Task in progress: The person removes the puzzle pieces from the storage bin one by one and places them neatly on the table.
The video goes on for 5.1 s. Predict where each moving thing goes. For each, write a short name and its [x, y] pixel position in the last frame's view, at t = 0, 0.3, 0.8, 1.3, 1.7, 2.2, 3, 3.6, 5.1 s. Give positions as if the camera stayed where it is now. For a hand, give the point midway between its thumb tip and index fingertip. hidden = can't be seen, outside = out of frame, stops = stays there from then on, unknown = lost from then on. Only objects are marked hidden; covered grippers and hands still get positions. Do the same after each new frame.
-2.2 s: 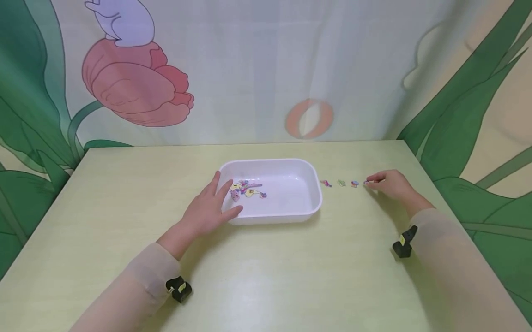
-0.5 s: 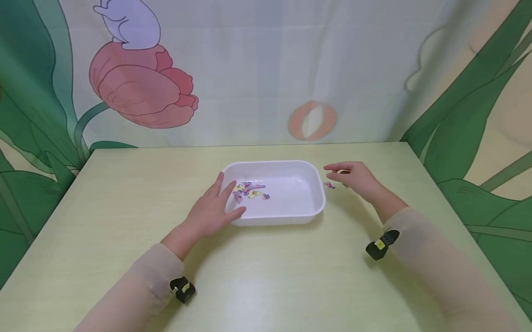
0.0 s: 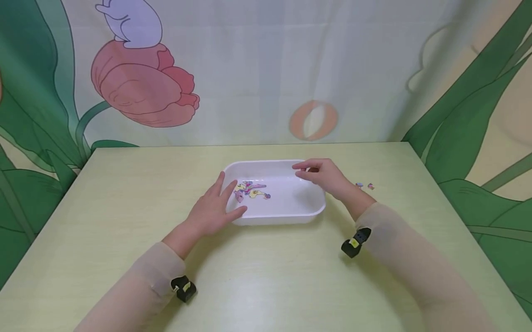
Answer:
small purple puzzle piece: [268, 196] [268, 196] [268, 196] [268, 196] [266, 198] [265, 200] [264, 199] [273, 191] [339, 186]
right hand: [293, 171] [281, 175] [270, 188] [270, 195] [269, 197] [267, 199] [264, 201] [271, 190] [334, 186]

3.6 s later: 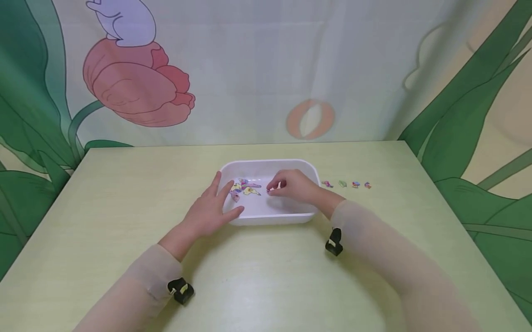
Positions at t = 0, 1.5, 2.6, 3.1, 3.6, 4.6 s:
small purple puzzle piece: [269, 191] [336, 186] [379, 186] stops
right hand: [268, 190] [331, 186] [369, 184] [368, 183] [370, 181] [315, 167]

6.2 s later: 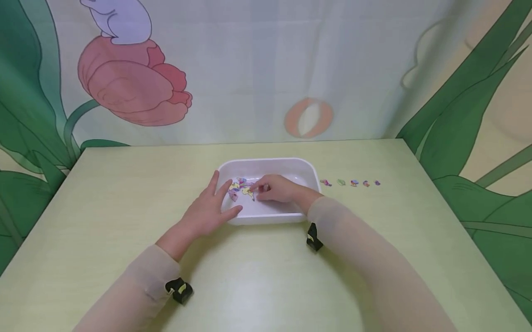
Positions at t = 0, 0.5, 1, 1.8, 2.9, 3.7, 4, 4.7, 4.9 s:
yellow puzzle piece: [248, 192] [249, 193] [253, 184] [293, 180] [328, 186] [330, 196] hidden hidden hidden
right hand: [255, 193] [253, 194] [256, 187] [294, 184] [325, 188] [327, 195] [329, 196] [317, 203] [314, 201]

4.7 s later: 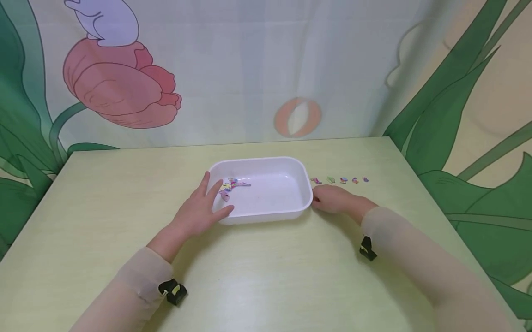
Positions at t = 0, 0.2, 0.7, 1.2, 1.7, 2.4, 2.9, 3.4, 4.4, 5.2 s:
yellow puzzle piece: hidden hidden [305, 192] [324, 199] stops
pink and purple puzzle piece: [225, 196] [225, 196] [225, 196] [225, 196] [225, 196] [225, 196] [229, 194] [234, 197] [252, 188] [292, 178]
white plastic storage bin: [260, 189] [258, 192] [248, 193] [263, 191] stops
left hand: [230, 191] [227, 192] [218, 194] [233, 192] stops
right hand: [308, 201] [305, 199] [309, 197] [320, 194] [269, 172] [239, 193] [234, 198] [233, 198] [252, 189] [291, 179]

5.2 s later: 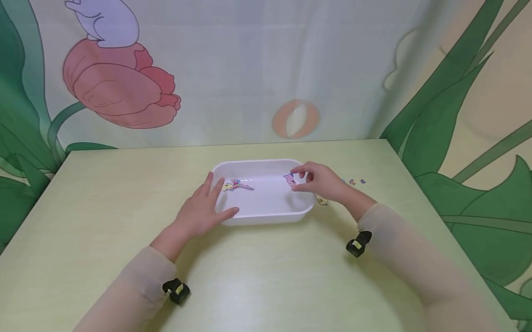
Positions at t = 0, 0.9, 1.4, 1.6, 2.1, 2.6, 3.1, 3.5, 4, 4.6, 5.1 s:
pink and purple puzzle piece: [290, 180] [325, 184] [332, 190] [333, 196] stops
long curved purple puzzle piece: [244, 186] [244, 186] [244, 186] [244, 186] [244, 186] [244, 186] [244, 186] [244, 186] [244, 187] [241, 189] [238, 196]
right hand: [289, 180] [321, 183] [329, 189] [329, 193] [327, 195] [329, 186] [282, 171] [258, 172] [249, 184] [249, 192] [245, 196]

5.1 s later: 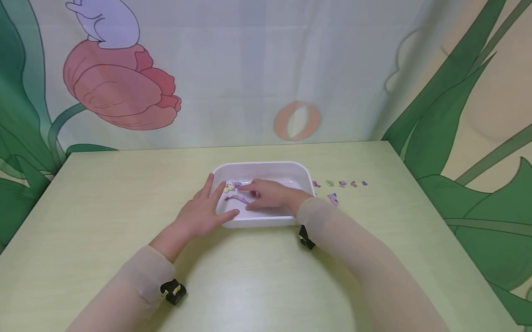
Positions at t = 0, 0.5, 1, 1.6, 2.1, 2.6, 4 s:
long curved purple puzzle piece: [239, 197] [237, 199] [241, 203] [250, 201] [260, 189] [282, 187] [352, 192]
right hand: [245, 197] [243, 201] [243, 203] [248, 197] [255, 187] [276, 185] [341, 189]

